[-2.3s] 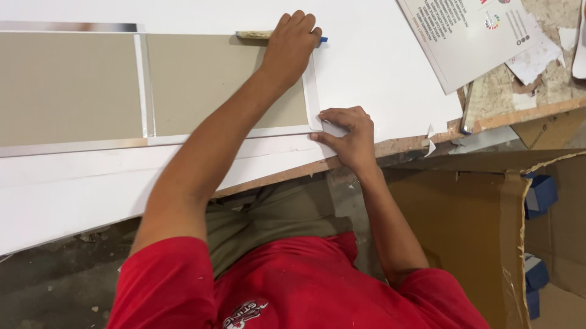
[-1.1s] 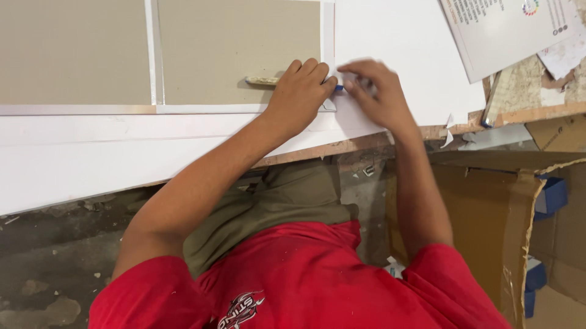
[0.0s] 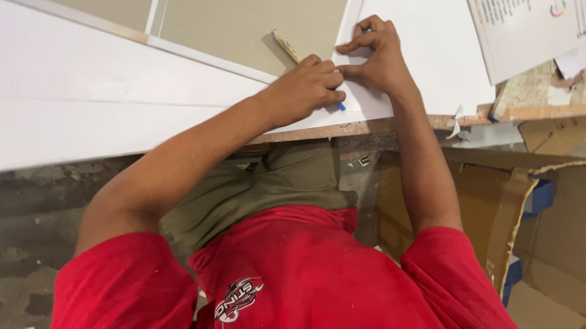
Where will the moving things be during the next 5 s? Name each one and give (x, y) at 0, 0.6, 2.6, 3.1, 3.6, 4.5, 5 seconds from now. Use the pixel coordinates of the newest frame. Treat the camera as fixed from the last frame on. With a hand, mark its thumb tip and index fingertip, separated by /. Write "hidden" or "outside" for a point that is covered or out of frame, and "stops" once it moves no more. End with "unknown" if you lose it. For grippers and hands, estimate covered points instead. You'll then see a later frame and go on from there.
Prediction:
grey board book cover with white edges: (163, 5) outside (176, 4) (194, 17) (202, 12) (206, 11) (200, 19)
flat creasing tool with blue tip: (309, 70) (106, 47) hidden hidden hidden (205, 100) hidden
left hand: (328, 106)/(342, 101) (110, 40)/(101, 23) unknown
right hand: (338, 77)/(341, 53) (318, 81)/(324, 40) (184, 29)/outside (205, 44)/outside (189, 44)/outside (191, 34)/outside (201, 13)/outside

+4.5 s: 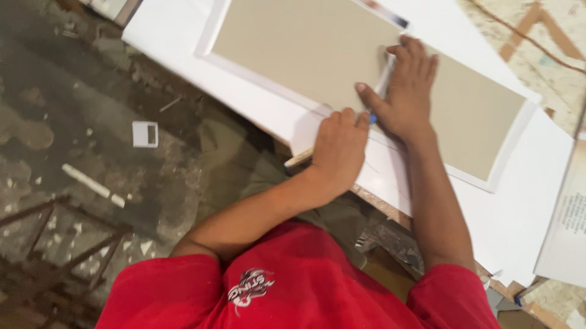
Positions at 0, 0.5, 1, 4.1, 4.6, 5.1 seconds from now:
grey board book cover with white edges: (385, 80) (372, 77) (385, 85) (376, 71) (378, 73) (376, 58)
left hand: (359, 129)/(361, 112) (367, 11)/(366, 6) outside unknown
right hand: (361, 87)/(393, 51) (376, 76)/(418, 41) (389, 81)/(430, 42) (398, 67)/(395, 45) (401, 70)/(392, 42) (492, 58)/(541, 48)

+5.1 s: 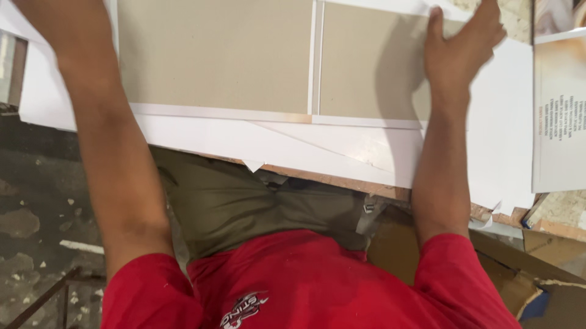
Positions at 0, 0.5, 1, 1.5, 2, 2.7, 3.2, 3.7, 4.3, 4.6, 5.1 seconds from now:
grey board book cover with white edges: (316, 57) (322, 101) (342, 136) (277, 143) outside hidden outside hidden hidden hidden hidden
flat creasing tool with blue tip: hidden (46, 17) (60, 31) (79, 50) (100, 73) stops
left hand: outside outside outside (62, 116)/(85, 46) (38, 85)/outside outside outside outside outside outside outside
right hand: (435, 15)/outside (470, 31)/(499, 35) (541, 41)/(529, 37) (542, 31)/(517, 26) (435, 2)/outside outside outside outside outside outside outside

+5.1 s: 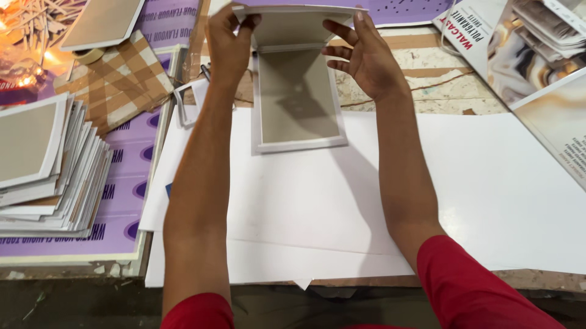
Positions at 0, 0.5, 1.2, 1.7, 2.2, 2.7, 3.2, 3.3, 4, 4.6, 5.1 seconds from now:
grey board book cover with printed outside: (293, 55) (258, 64) (266, 172) (331, 160) (328, 173) (329, 170) (330, 175) (330, 174) (332, 172) stops
flat creasing tool with blue tip: (170, 194) (170, 194) (131, 231) (112, 249) (152, 213) (209, 143) (301, 148) (311, 150) (181, 150) (145, 207) (141, 218)
left hand: (258, 17)/outside outside (109, 225)/(117, 210) (189, 228)/(161, 229) (183, 191)/(166, 191) (219, 143)/(215, 136) (310, 143)/(308, 140) (322, 145)/(319, 143) (205, 141)/(217, 133) (194, 195)/(206, 188) (191, 210)/(201, 195)
right hand: (366, 17)/(353, 6) (356, 53)/(343, 49) (343, 114)/(340, 102) (339, 134)/(340, 120) (333, 145)/(333, 132) (334, 143)/(335, 130) (333, 145)/(334, 131) (335, 145)/(335, 131) (290, 154)/(279, 136) (251, 154)/(242, 136) (247, 152)/(242, 134)

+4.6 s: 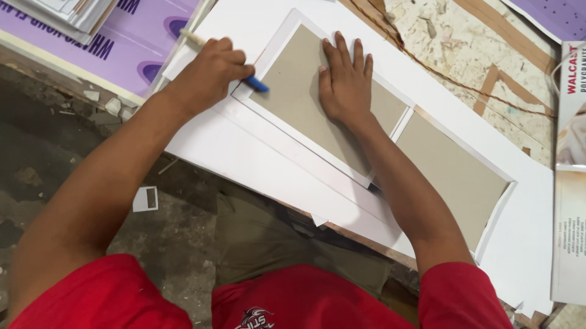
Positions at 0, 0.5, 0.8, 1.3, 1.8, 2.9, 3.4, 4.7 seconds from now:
grey board book cover with printed outside: (392, 146) (395, 145) (392, 143) (387, 151) (379, 155) hidden (381, 161) (330, 117)
flat creasing tool with blue tip: (224, 62) (214, 79) (253, 11) (257, 14) (202, 104) (334, 218) (246, 155) (345, 86)
left hand: (236, 70)/(253, 71) (224, 86)/(245, 77) (263, 18)/(284, 15) (267, 6)/outside (218, 94)/(217, 79) (349, 210)/(347, 194) (259, 145)/(256, 134) (348, 81)/(348, 76)
right hand: (324, 70)/(327, 40) (322, 64)/(328, 37) (316, 66)/(327, 38) (316, 69)/(328, 40) (311, 73)/(322, 47) unknown

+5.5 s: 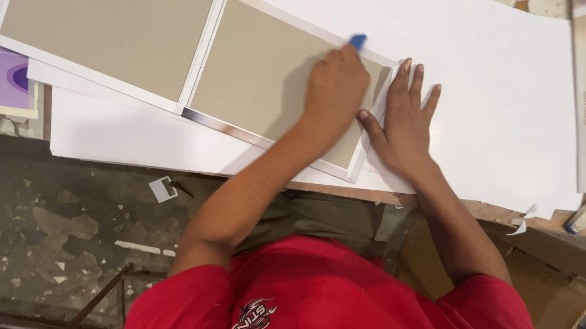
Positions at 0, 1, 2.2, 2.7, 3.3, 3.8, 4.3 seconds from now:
grey board book cover with printed outside: (203, 50) (225, 62) (233, 69) (231, 63) (217, 57) (206, 57) (200, 70)
flat creasing tool with blue tip: (337, 73) (358, 65) (380, 77) (355, 136) (338, 174) (190, 137) (256, 155)
left hand: (340, 76)/(340, 67) (372, 64)/(388, 48) (395, 82)/(411, 77) (373, 151)/(377, 150) (349, 178)/(351, 143) (202, 135)/(191, 103) (260, 144)/(253, 122)
right hand: (362, 114)/(405, 69) (383, 112)/(408, 80) (366, 185)/(382, 167) (366, 179)/(409, 161) (360, 197)/(376, 138) (354, 197)/(370, 144) (350, 198)/(366, 146)

